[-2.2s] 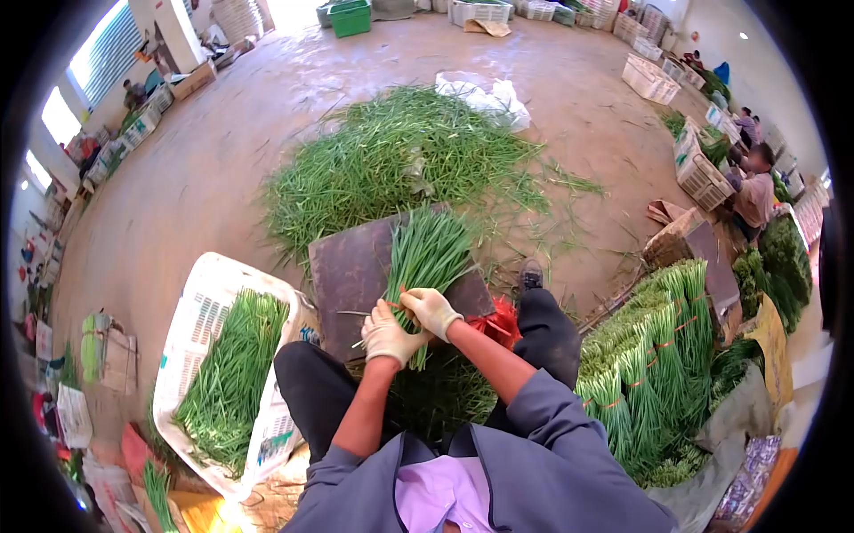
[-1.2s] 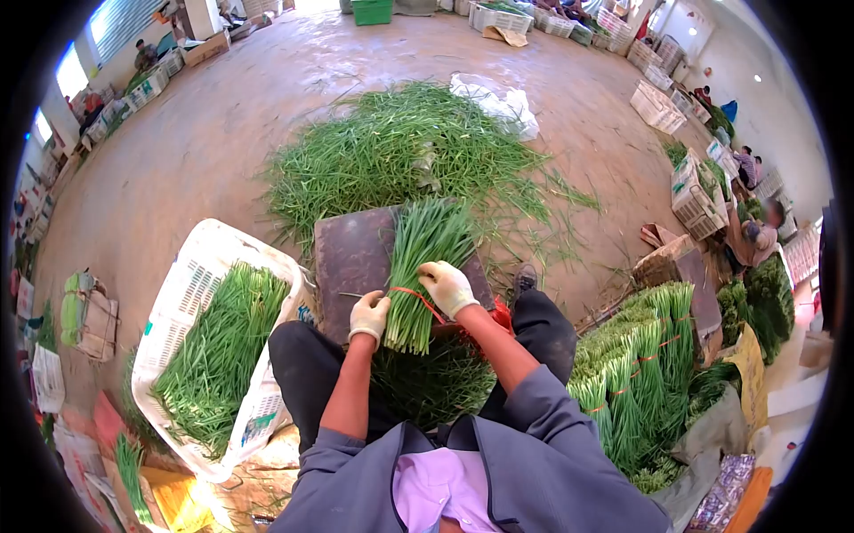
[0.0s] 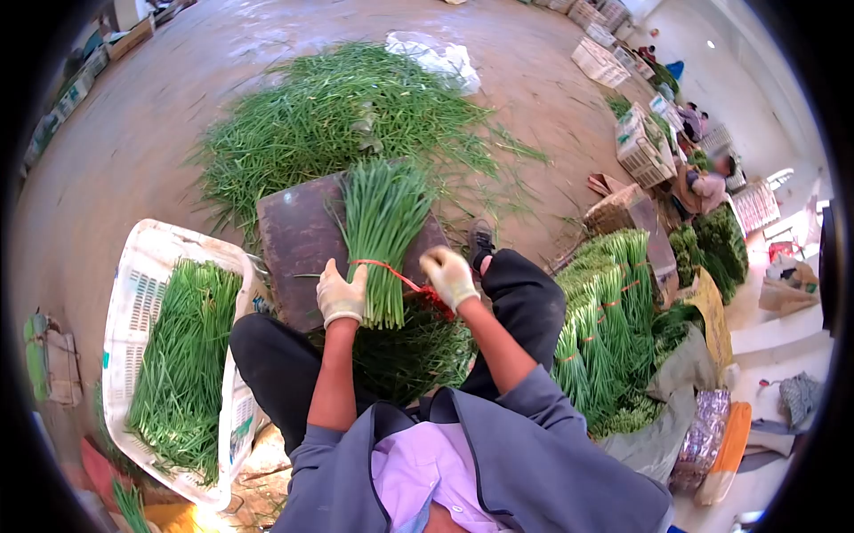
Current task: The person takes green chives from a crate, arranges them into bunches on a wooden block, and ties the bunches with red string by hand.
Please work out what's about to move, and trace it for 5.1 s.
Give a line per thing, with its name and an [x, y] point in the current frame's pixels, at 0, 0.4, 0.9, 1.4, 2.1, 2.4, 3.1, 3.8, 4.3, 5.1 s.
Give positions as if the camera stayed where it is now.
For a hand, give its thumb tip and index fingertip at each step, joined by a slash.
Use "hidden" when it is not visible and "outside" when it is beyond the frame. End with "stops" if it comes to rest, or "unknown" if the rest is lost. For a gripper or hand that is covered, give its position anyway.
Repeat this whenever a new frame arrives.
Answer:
bunch of green chives: [382, 237] [388, 237] [392, 237] [392, 233] [386, 239] [376, 236] [378, 226] [408, 270] [432, 261] [365, 222]
red string: [379, 264] [388, 268] [377, 263] [370, 263] [374, 265] [363, 258] [373, 266] hidden hidden [353, 257]
left hand: [362, 267]/[334, 263] [407, 302]/[355, 256] [395, 298]/[355, 260] [386, 299]/[346, 252] [390, 300]/[344, 253] [372, 291]/[328, 252] [393, 300]/[376, 249] [355, 254]/[369, 248] [381, 275]/[358, 232] [360, 281]/[327, 253]
right hand: [419, 262]/[420, 256] [405, 316]/[404, 317] [396, 329]/[400, 314] [397, 348]/[398, 343] [391, 331]/[393, 326] [415, 315]/[419, 328] [387, 292]/[381, 260] [376, 294]/[371, 268] [379, 289]/[376, 269] [375, 283]/[382, 277]

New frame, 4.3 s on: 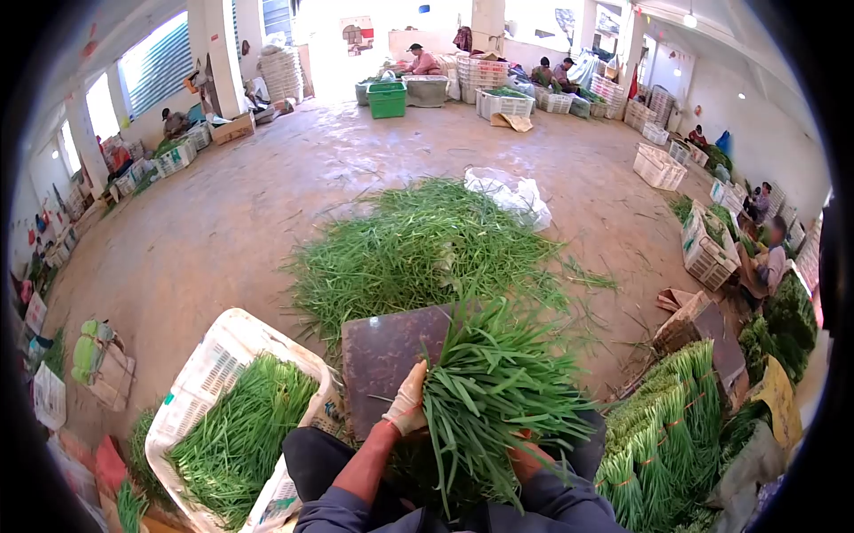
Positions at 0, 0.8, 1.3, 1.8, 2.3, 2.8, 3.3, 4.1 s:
bunch of green chives: [491, 393] [435, 355] stops
left hand: [443, 401]/[427, 363] [424, 405]/[399, 377] [431, 405]/[398, 375] [429, 398]/[406, 377] [437, 398]/[397, 376] [441, 412]/[398, 370] stops
right hand: [440, 413]/[441, 396] [437, 408]/[445, 404] [441, 367]/[445, 365] [480, 386]/[482, 381] [449, 427]/[451, 420] [458, 414]/[457, 415] [479, 530]/[478, 527] [422, 484]/[422, 481]

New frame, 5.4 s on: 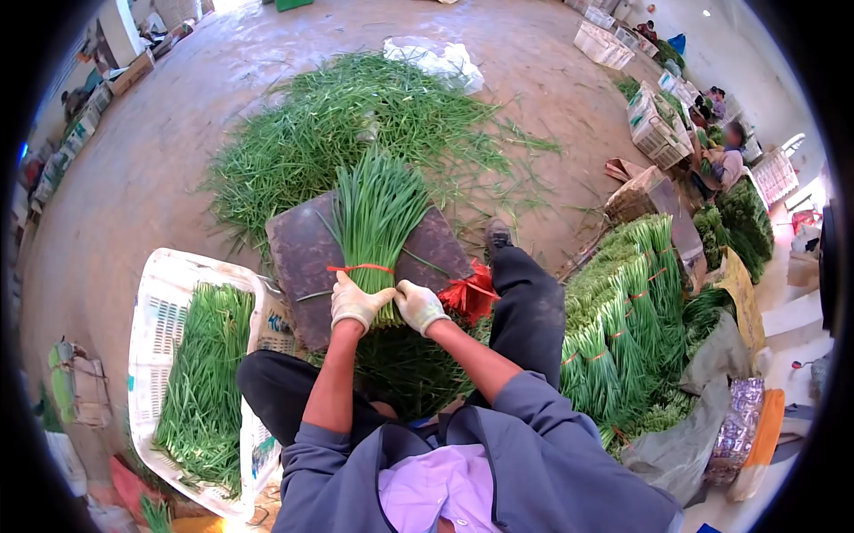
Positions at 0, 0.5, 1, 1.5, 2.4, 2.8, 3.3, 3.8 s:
bunch of green chives: [375, 233] [373, 230] [386, 231] [407, 241] [404, 260] [404, 260] [406, 262] [416, 251]
red string: [366, 268] [365, 266] [366, 269] [376, 276] [395, 281] [396, 281] [395, 283] [397, 292]
left hand: [392, 295]/[335, 272] [394, 301]/[343, 270] [385, 304]/[345, 265] [373, 309]/[351, 255] [342, 284]/[344, 292] [304, 275]/[307, 278] [187, 172]/[156, 185] [414, 321]/[356, 283]
right hand: [394, 291]/[399, 289] [389, 298]/[388, 288] [392, 279]/[392, 273] [393, 286]/[394, 280] [420, 282]/[417, 283] [423, 286]/[421, 289] [421, 286]/[418, 292] [418, 277]/[421, 272]

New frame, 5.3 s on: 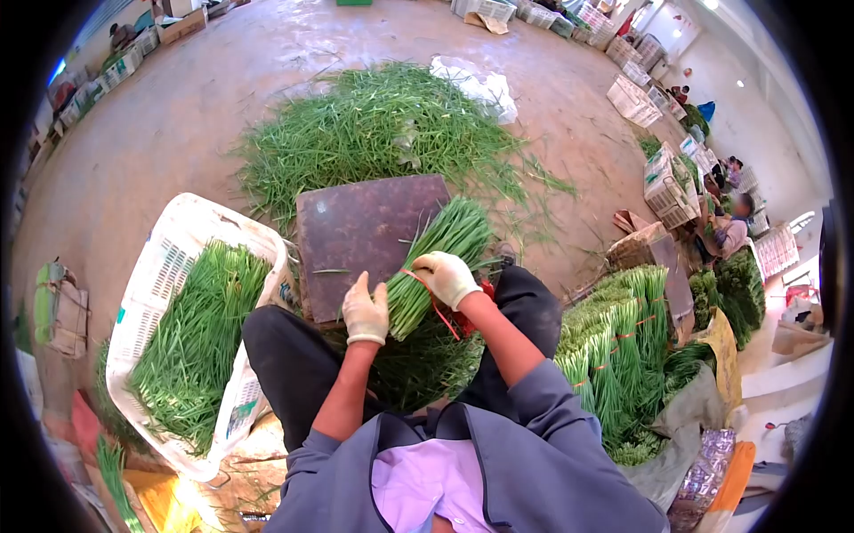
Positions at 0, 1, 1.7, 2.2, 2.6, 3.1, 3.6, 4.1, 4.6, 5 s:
bunch of green chives: [435, 260] [431, 266] [429, 264] [432, 266] [442, 266] [452, 265] [454, 257] [448, 253] [439, 258] [440, 249]
red string: [416, 278] [417, 280] [417, 280] [420, 285] [413, 285] [412, 287] [409, 278] [417, 280] [410, 288] [393, 276]
left hand: [385, 285]/[365, 274] [368, 280]/[368, 279] [371, 283]/[371, 281] [316, 267]/[320, 261] [387, 289]/[367, 267] [424, 318]/[398, 262] [422, 315]/[396, 259] [430, 313]/[403, 263] [416, 292]/[385, 258] [407, 289]/[399, 270]
right hand: [417, 271]/[415, 266] [408, 314]/[411, 309] [391, 376]/[388, 374] [457, 369]/[458, 360] [420, 323]/[414, 327] [422, 339]/[419, 341] [444, 308]/[439, 303] [456, 284]/[447, 294] [438, 285]/[439, 303] [427, 309]/[426, 308]

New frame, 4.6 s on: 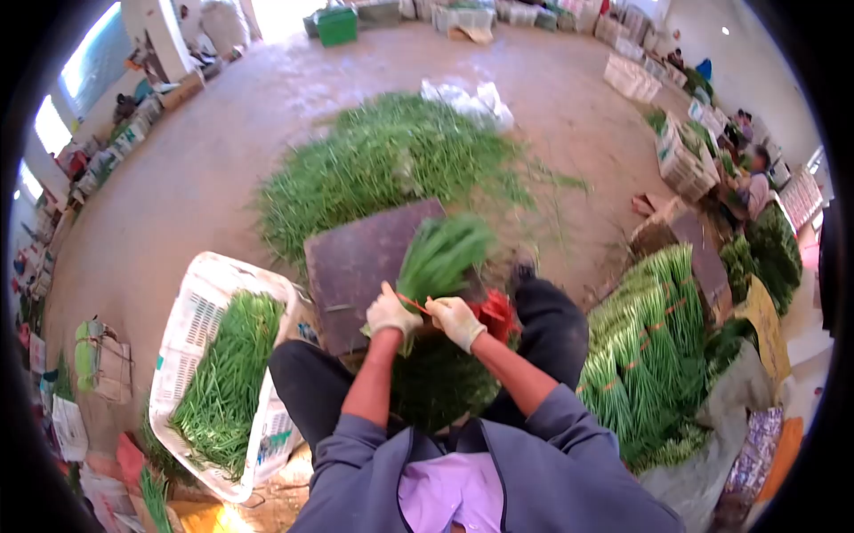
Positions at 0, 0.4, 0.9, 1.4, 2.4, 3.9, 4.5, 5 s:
bunch of green chives: [430, 270] [434, 261] [658, 396] [682, 387] hidden hidden hidden hidden
red string: [414, 302] [398, 294] [557, 314] [664, 353] hidden hidden hidden hidden
bunch of green chives: hidden hidden hidden hidden hidden [263, 325] [221, 337] [218, 333]
left hand: [414, 307]/[380, 279] [407, 305]/[399, 287] [585, 383]/[646, 326] [492, 347]/[506, 297] [209, 435]/[201, 430] [281, 323]/[267, 315] [226, 351]/[216, 334] [210, 345]/[207, 337]
right hand: [430, 298]/[434, 315] [427, 322]/[430, 321] [592, 381]/[605, 355] [683, 367]/[676, 346] [578, 263]/[586, 246] [586, 266]/[589, 259] [250, 343]/[235, 288] [216, 328]/[214, 304]

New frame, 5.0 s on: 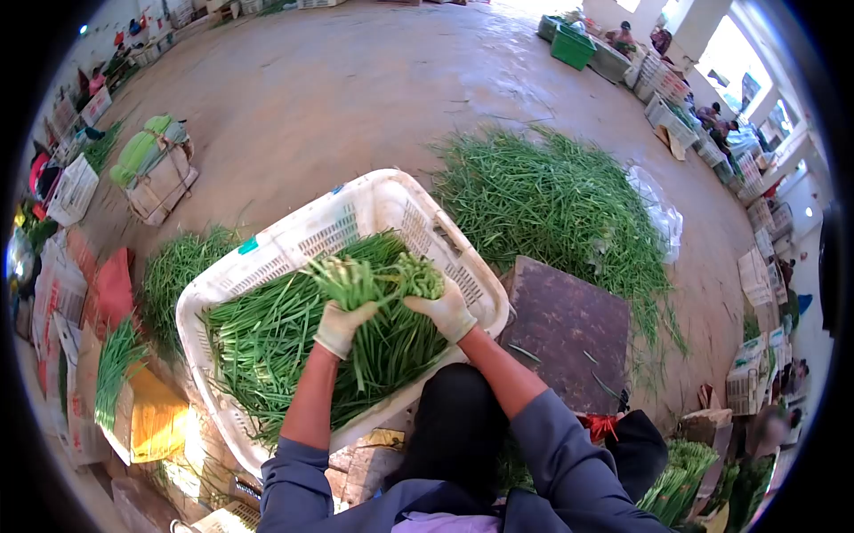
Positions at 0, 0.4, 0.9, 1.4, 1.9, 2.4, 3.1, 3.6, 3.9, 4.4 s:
bunch of green chives: [398, 304] [554, 324] [616, 381] [620, 419] [625, 433] [604, 397] [553, 347] [547, 360] [535, 357] [581, 396]
left hand: [374, 307]/[371, 293] [384, 315]/[379, 305] [402, 304]/[392, 279] [571, 410]/[608, 420] [620, 383]/[623, 377] [620, 392]/[625, 374] [556, 308]/[554, 313] [553, 313]/[553, 323] [535, 312]/[538, 314] [577, 357]/[568, 351]
right hand: [406, 301]/[414, 267] [634, 317]/[634, 300] [669, 398]/[671, 395] [675, 432]/[672, 413] [611, 512]/[623, 505] [602, 429]/[606, 413] [604, 431]/[610, 415] [580, 430]/[579, 419] [587, 443]/[588, 435] [615, 420]/[607, 418]

